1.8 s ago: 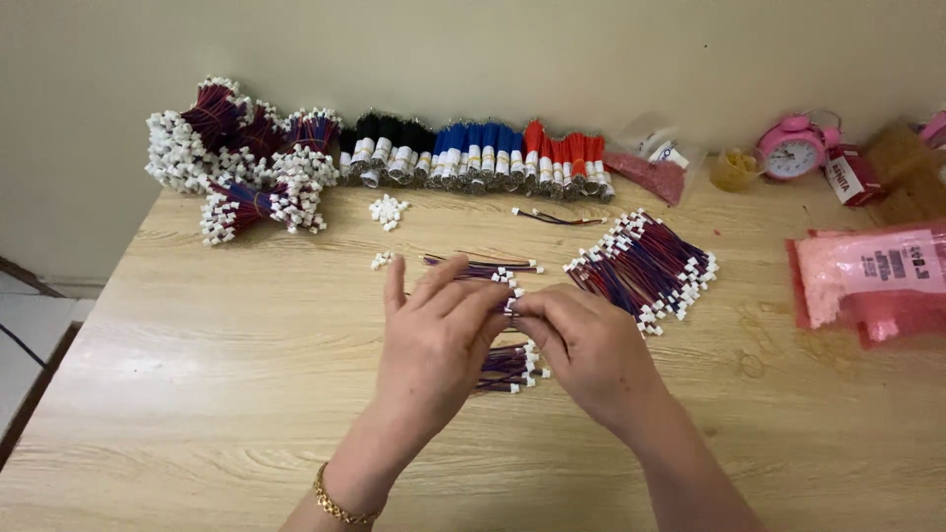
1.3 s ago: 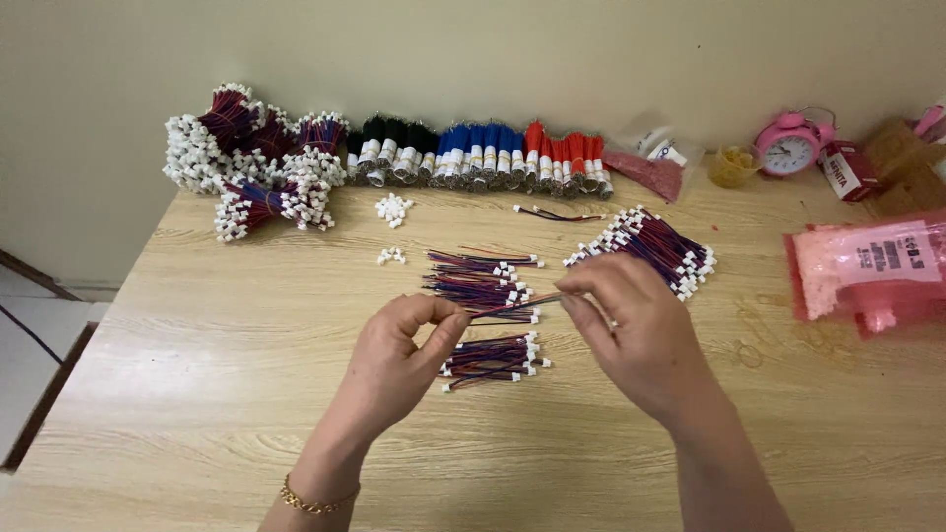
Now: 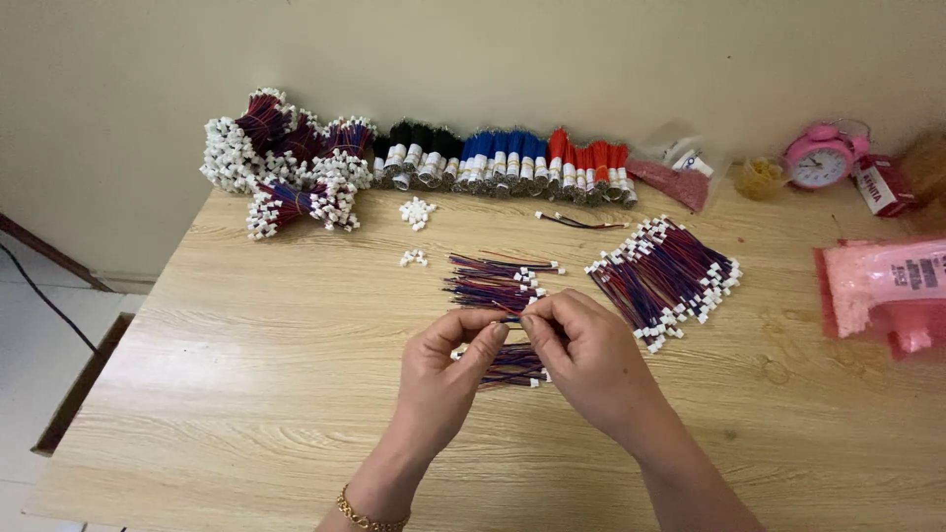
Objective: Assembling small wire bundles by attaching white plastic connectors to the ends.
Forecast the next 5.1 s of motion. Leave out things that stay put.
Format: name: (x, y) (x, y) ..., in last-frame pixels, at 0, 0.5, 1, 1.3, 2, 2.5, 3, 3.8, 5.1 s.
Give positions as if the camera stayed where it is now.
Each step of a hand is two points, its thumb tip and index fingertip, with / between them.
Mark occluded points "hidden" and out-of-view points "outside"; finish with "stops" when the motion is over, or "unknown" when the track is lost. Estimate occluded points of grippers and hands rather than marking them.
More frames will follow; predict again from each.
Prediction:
red, blue and black wire set with white plug: (517, 319) (502, 327) (513, 308) (506, 305) (514, 335) (518, 353) (514, 356) (507, 352) (507, 331)
small white plastic connector: hidden hidden hidden hidden (478, 325) (488, 345) (488, 348) (491, 348) (484, 331)
left hand: (502, 330)/(504, 324) (487, 329)/(491, 327) (424, 270)/(420, 260) (427, 268)/(419, 265) (469, 328)/(482, 313) (477, 336)/(500, 333) (475, 338)/(502, 336) (484, 341)/(506, 338) (470, 321)/(491, 319)
right hand: (528, 320)/(528, 327) (512, 332)/(512, 336) (516, 312)/(517, 320) (512, 305)/(512, 314) (517, 335)/(517, 343) (520, 351)/(526, 360) (518, 357)/(523, 369) (511, 351)/(514, 359) (512, 329)/(521, 342)

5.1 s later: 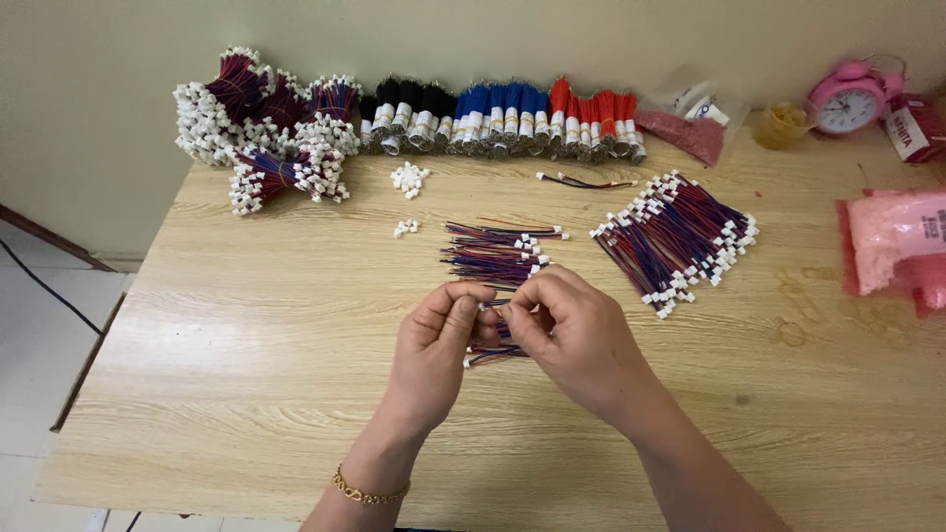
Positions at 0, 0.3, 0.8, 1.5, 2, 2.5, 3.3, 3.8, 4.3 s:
red, blue and black wire set with white plug: (523, 226) (523, 226) (523, 226) (530, 224) (515, 228) (520, 296) (504, 308) (496, 306) (499, 299)
small white plastic connector: (482, 306) (486, 307) (468, 324) hidden hidden hidden hidden hidden hidden
left hand: (467, 296)/(489, 292) (470, 299)/(492, 297) (460, 327)/(466, 326) (473, 299)/(475, 289) (508, 280)/(502, 229) (512, 300)/(522, 294) (485, 313)/(490, 311) (476, 306)/(484, 299) (479, 297)/(488, 299)
right hand: (510, 305)/(520, 318) (504, 307)/(513, 318) (568, 239)/(567, 235) (554, 234)/(554, 238) (534, 257)/(522, 230) (537, 300)/(531, 266) (521, 298)/(518, 288) (513, 306)/(511, 313) (516, 292)/(509, 302)

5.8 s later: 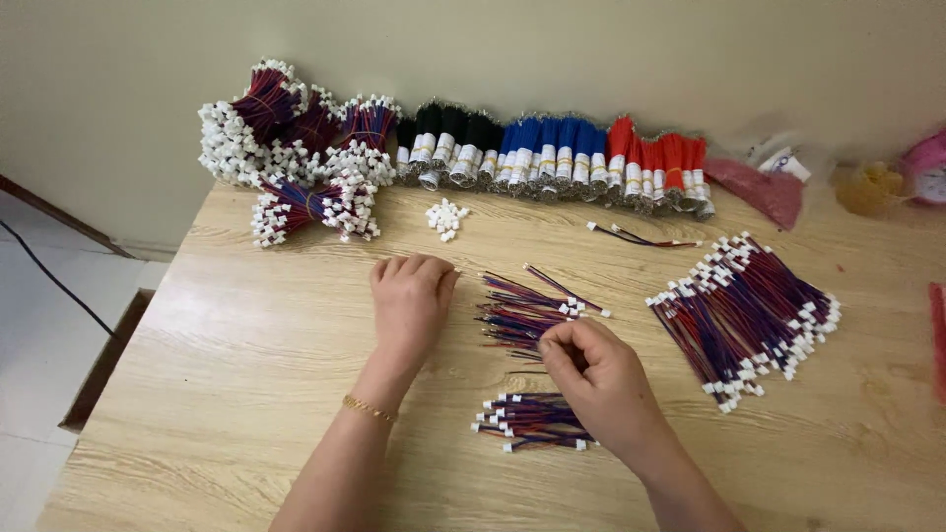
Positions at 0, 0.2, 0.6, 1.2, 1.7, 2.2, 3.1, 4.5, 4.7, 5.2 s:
red, blue and black wire set with white plug: (540, 349) (536, 362) (558, 439) (555, 447) (550, 445) (553, 443) (552, 441) stops
small white plastic connector: hidden (481, 300) (513, 402) (528, 431) (526, 429) (536, 430) (532, 426) (522, 415) stops
left hand: (455, 271)/(450, 273) (471, 304)/(478, 299) (502, 400)/(516, 387) (515, 420)/(533, 415) (516, 420)/(531, 415) (525, 429)/(534, 427) (523, 426)/(530, 428) (510, 405)/(525, 399) stops
right hand: (548, 347)/(543, 355) (549, 362)/(545, 375) (563, 440)/(561, 460) (564, 458)/(569, 479) (561, 454)/(566, 470) (566, 456)/(571, 474) (560, 458)/(558, 462) stops

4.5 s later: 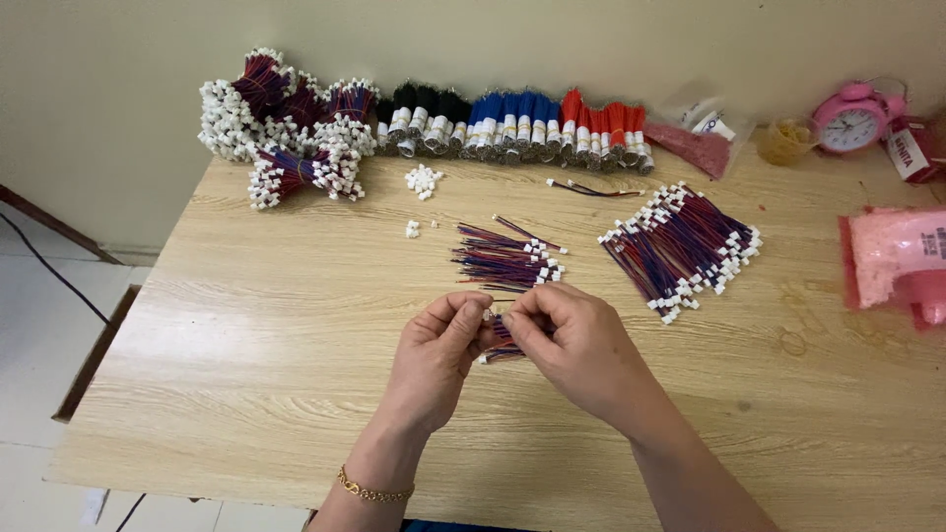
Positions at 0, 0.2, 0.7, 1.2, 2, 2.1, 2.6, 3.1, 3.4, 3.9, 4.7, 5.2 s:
left hand: (477, 303)/(490, 302) (475, 305)/(488, 303) (477, 305)/(489, 306) (475, 301)/(491, 300) (481, 308)/(492, 305) (481, 307)/(492, 304) (481, 310)/(489, 305) (491, 317)/(503, 308) (493, 317)/(506, 306) (486, 310)/(497, 301) stops

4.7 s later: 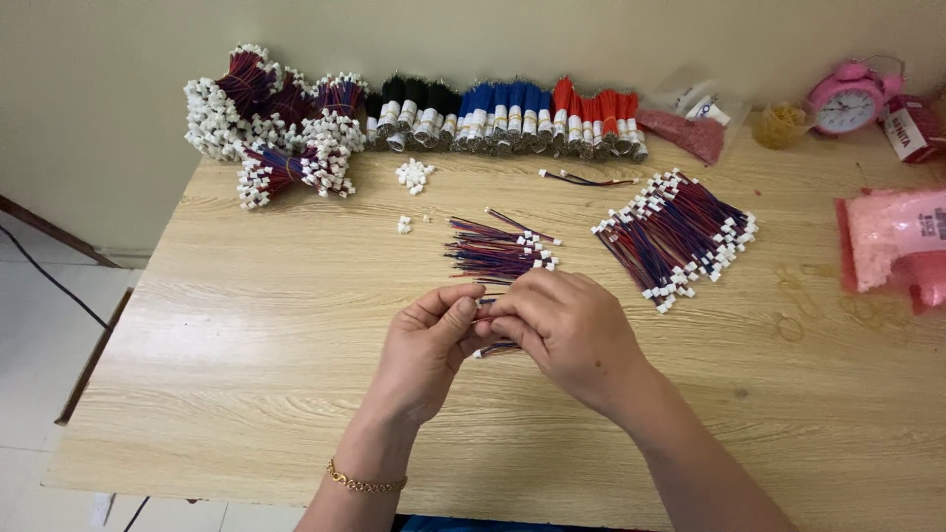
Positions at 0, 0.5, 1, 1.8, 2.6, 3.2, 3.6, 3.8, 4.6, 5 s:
red, blue and black wire set with white plug: (494, 306) (500, 307) (500, 310) (507, 306) (507, 308) (505, 309) (498, 309) (510, 306) (513, 309) hidden
red, blue and black wire set with white plug: (523, 226) (523, 226) (523, 226) (523, 226) (523, 226) (523, 226) (523, 226) (523, 226) (544, 210) (520, 281)
left hand: (467, 300)/(480, 292) (473, 304)/(486, 295) (473, 305)/(486, 296) (479, 306)/(492, 296) (483, 308)/(495, 298) (481, 310)/(494, 299) (478, 310)/(488, 300) (465, 310)/(469, 300) (468, 316)/(470, 304) (514, 287)/(512, 273)
right hand: (494, 317)/(498, 313) (505, 305)/(516, 315) (509, 305)/(517, 318) (521, 299)/(529, 312) (521, 302)/(531, 317) (519, 306)/(528, 315) (500, 310)/(509, 314) (564, 276)/(562, 265) (564, 235)/(563, 240) (527, 292)/(528, 287)

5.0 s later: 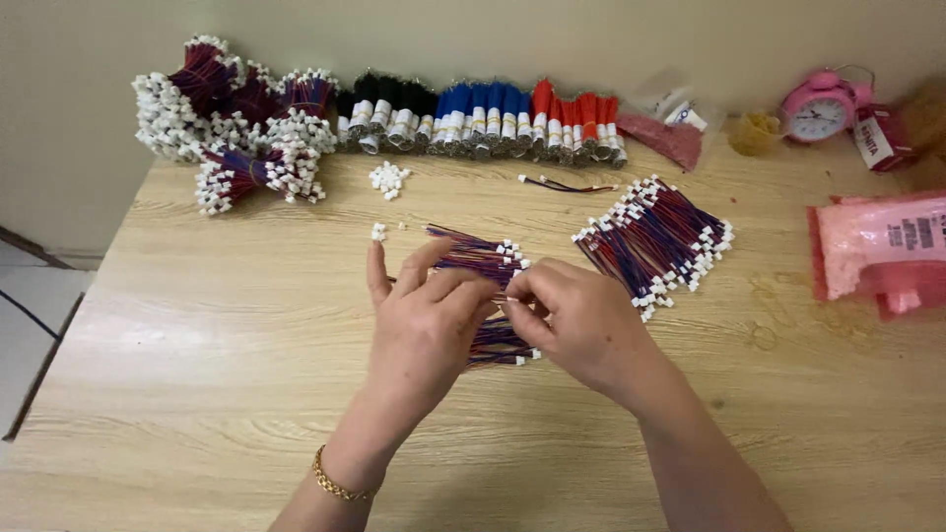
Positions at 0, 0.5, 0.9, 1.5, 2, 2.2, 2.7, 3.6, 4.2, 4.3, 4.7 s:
red, blue and black wire set with white plug: (501, 299) (495, 301) (477, 312) (472, 313) (473, 312) (469, 301) (452, 287) (482, 262) (483, 298) (486, 304) (485, 316)
small white plastic connector: (401, 226) (401, 226) (401, 226) (401, 226) (401, 226) (401, 226) (401, 226) (431, 260) (462, 293) (464, 297) (463, 307)
left hand: (494, 302)/(492, 288) (451, 308)/(461, 311) (456, 316)/(463, 320) (453, 313)/(460, 309) (455, 311)/(459, 310) (450, 301)/(455, 305) (438, 292)/(438, 293) (415, 232)/(410, 229) (451, 294)/(457, 282) (452, 299)/(459, 287) (449, 306)/(460, 294)
right hand: (508, 307)/(509, 302) (538, 307)/(532, 296) (502, 303)/(502, 289) (488, 315)/(491, 322) (489, 314)/(490, 318) (488, 294)/(482, 305) (460, 292)/(458, 294) (491, 270)/(490, 274) (491, 301)/(492, 304) (492, 308)/(492, 312) (493, 320)/(492, 326)

